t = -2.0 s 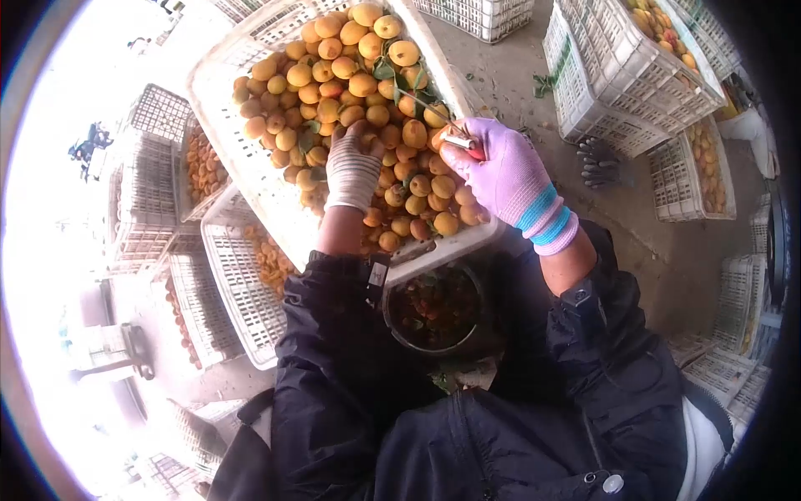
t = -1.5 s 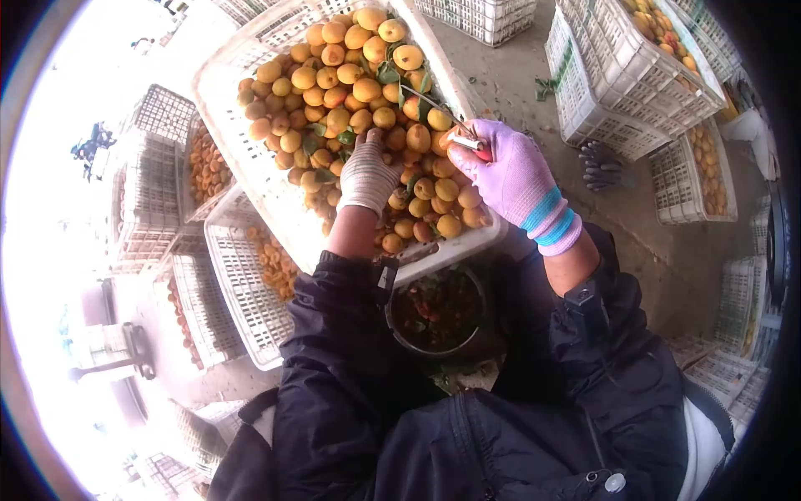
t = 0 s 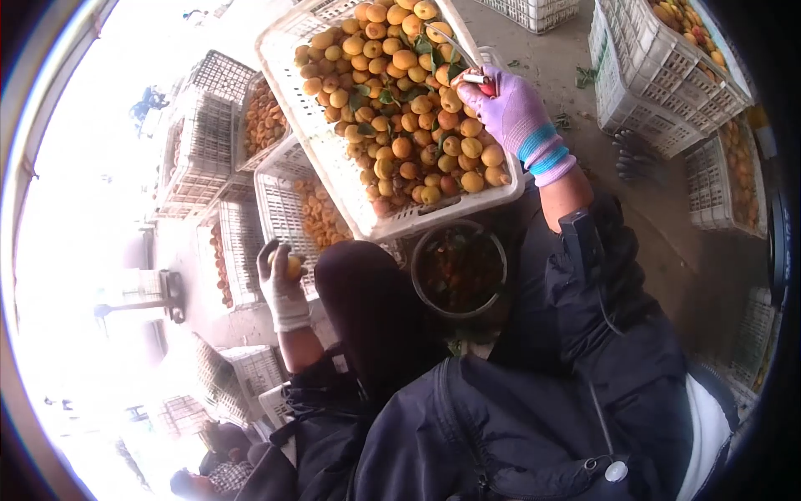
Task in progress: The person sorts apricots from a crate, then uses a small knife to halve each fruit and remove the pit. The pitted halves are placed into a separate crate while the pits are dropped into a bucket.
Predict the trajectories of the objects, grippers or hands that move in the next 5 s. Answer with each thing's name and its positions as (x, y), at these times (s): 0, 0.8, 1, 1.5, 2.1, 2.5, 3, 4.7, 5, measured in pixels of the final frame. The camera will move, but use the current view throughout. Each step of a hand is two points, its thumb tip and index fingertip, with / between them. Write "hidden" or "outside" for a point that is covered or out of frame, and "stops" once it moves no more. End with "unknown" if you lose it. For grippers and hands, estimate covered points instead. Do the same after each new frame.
red-handled curved knife: (476, 74) (473, 94) (448, 109) (361, 79) (272, 125) (263, 141) (262, 142) (260, 133) (216, 191)
handful of yellow apricots: hidden hidden hidden hidden (443, 187) (433, 165) (438, 159) hidden (377, 181)
left hand: (285, 245)/(277, 235) (236, 318)/(241, 319) (313, 224)/(314, 213) (378, 108)/(384, 104) (292, 129)/(299, 131) (274, 136)/(280, 135) (270, 139)/(282, 139) (263, 140)/(271, 130) (229, 178)/(234, 180)
right hand: (462, 81)/(465, 76) (447, 78)/(445, 92) (422, 96)/(416, 111) (426, 99)/(419, 100) (440, 190)/(444, 172) (431, 164)/(433, 150) (441, 165)/(438, 158) (429, 196)/(440, 166) (378, 154)/(371, 165)

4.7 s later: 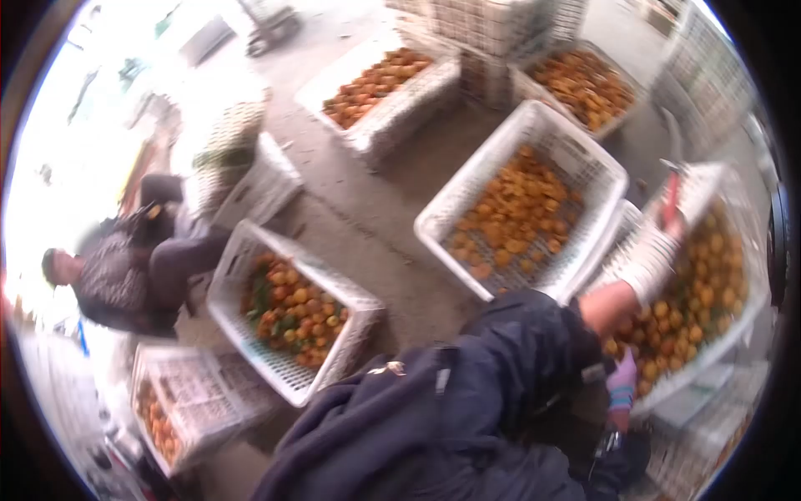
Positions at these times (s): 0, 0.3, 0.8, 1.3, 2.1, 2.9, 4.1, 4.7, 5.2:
red-handled curved knife: (672, 188) (616, 139) (624, 142) (624, 144) (659, 190) (669, 199) (669, 192) stops
handful of yellow apricots: hidden (639, 337) (656, 298) (624, 326) (620, 435) hidden hidden hidden hidden
left hand: (675, 208)/(668, 194) (640, 167)/(635, 172) (650, 173)/(646, 176) (650, 173)/(648, 177) (666, 213)/(656, 223) (673, 226)/(669, 226) (679, 220)/(676, 220) stops
right hand: (606, 347)/(625, 338) (663, 336)/(650, 324) (692, 306)/(675, 271) (657, 327)/(636, 299) (640, 439)/(633, 432) (721, 384)/(719, 376) (639, 327)/(642, 327) (688, 372)/(677, 363) (687, 368)/(675, 356)

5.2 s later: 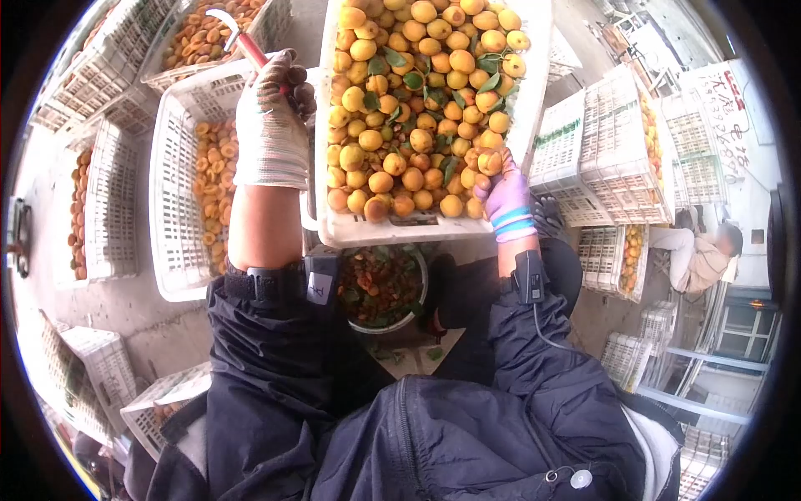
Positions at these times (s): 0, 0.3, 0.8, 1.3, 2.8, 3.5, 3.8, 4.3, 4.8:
red-handled curved knife: (244, 43) (242, 43) (243, 42) (241, 41) (233, 44) (223, 47) (223, 44) (237, 42) (286, 28)
small greenish apricots: hidden hidden hidden (488, 156) hidden hidden (440, 117) hidden hidden
left hand: (288, 48)/(288, 54) (287, 46)/(289, 50) (286, 48)/(291, 49) (279, 47)/(287, 47) (276, 45)/(284, 47) (265, 47)/(270, 53) (265, 46)/(271, 51) (280, 46)/(286, 46) (314, 39)/(309, 31)
right hand: (513, 139)/(485, 141) (490, 146)/(474, 135) (456, 165)/(455, 141) (494, 115)/(485, 120) (393, 138)/(385, 127) (413, 163)/(411, 149) (462, 103)/(444, 107) (370, 119)/(387, 108) (375, 124)/(380, 122)

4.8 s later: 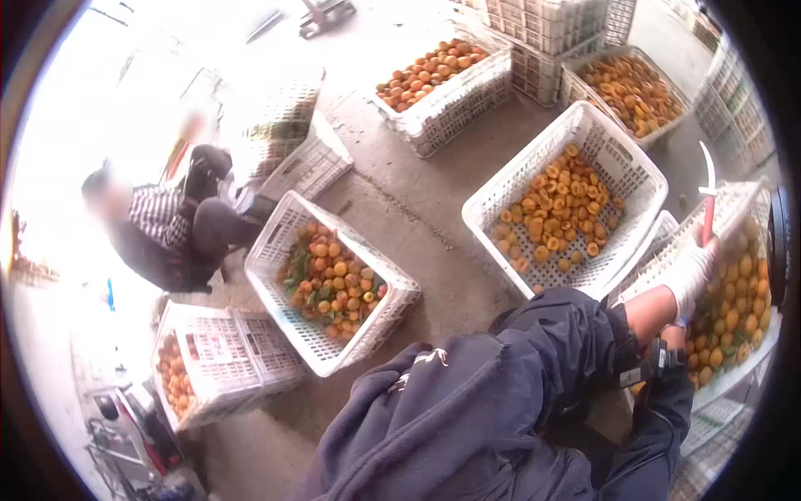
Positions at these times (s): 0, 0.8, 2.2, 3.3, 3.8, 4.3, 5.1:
red-handled curved knife: (708, 203) (711, 194) (704, 191) (702, 200) (694, 190) stops
left hand: (714, 232)/(712, 218) (719, 222)/(714, 204) (718, 227)/(709, 227) (707, 231)/(704, 234) (702, 219)/(701, 220) stops
right hand: (670, 296)/(671, 296) (691, 284)/(683, 277) (705, 301)/(691, 280) (705, 292)/(717, 292) (710, 302)/(713, 297) (689, 314)/(694, 307) (695, 316)/(701, 301)

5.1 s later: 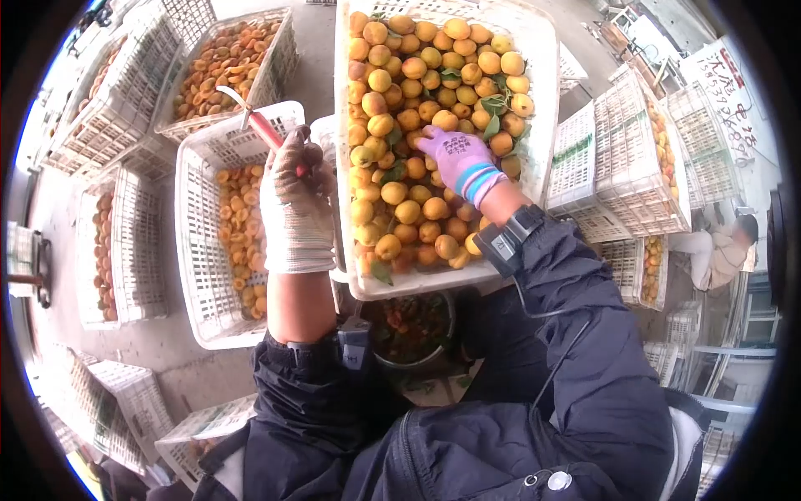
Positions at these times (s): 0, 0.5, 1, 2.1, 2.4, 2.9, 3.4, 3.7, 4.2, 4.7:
red-handled curved knife: (257, 120) (255, 120) (257, 119) (253, 122) (230, 128) (239, 152) (224, 120) (250, 133) (225, 161) (239, 144)
handful of yellow-green apricots: hidden hidden (474, 150) (360, 169) (390, 175) (259, 138) hidden hidden hidden hidden
left hand: (296, 129)/(306, 125) (293, 127)/(303, 125) (295, 128)/(305, 124) (295, 127)/(303, 125) (279, 136)/(282, 137) (266, 143)/(276, 142) (277, 129)/(280, 125) (280, 135)/(284, 129) (266, 154)/(267, 157) (283, 142)/(286, 148)
right hand: (436, 156)/(427, 139) (438, 157)/(423, 139) (463, 113)/(452, 109) (356, 162)/(360, 137) (383, 146)/(379, 139) (263, 42)/(183, 78) (125, 419)/(108, 327) (433, 131)/(344, 175) (464, 163)/(484, 127) (385, 72)/(379, 56)

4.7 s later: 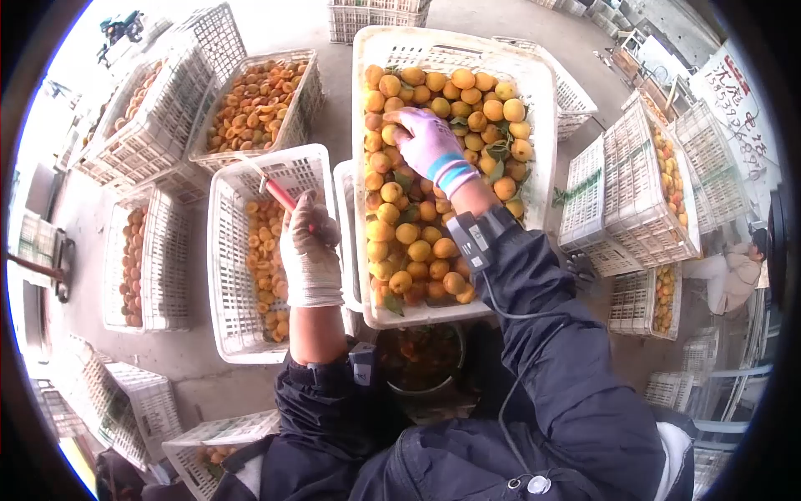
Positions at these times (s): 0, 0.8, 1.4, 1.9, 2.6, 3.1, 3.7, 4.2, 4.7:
red-handled curved knife: (272, 187) (292, 182) (291, 183) (289, 182) (299, 182) (303, 188) (313, 176) (303, 178) (273, 189)
handful of small apricots: (393, 134) (371, 133) (411, 214) (398, 138) (478, 186) (555, 314) hidden hidden hidden
sprig of green leaves: hidden hidden hidden hidden hidden hidden (523, 180) (490, 159) (588, 184)
left hand: (308, 188)/(311, 192) (329, 188)/(332, 189) (327, 191)/(329, 190) (324, 189)/(326, 190) (332, 192)/(338, 189) (341, 191)/(338, 204) (345, 189)/(347, 190) (337, 190)/(338, 187) (309, 196)/(311, 195)
right hand: (396, 125)/(392, 110) (371, 128)/(372, 113) (419, 215)/(412, 200) (396, 130)/(407, 110) (484, 156)/(479, 162) (575, 296)/(561, 298) (596, 142)/(585, 137) (505, 150)/(500, 144) (595, 183)/(604, 164)

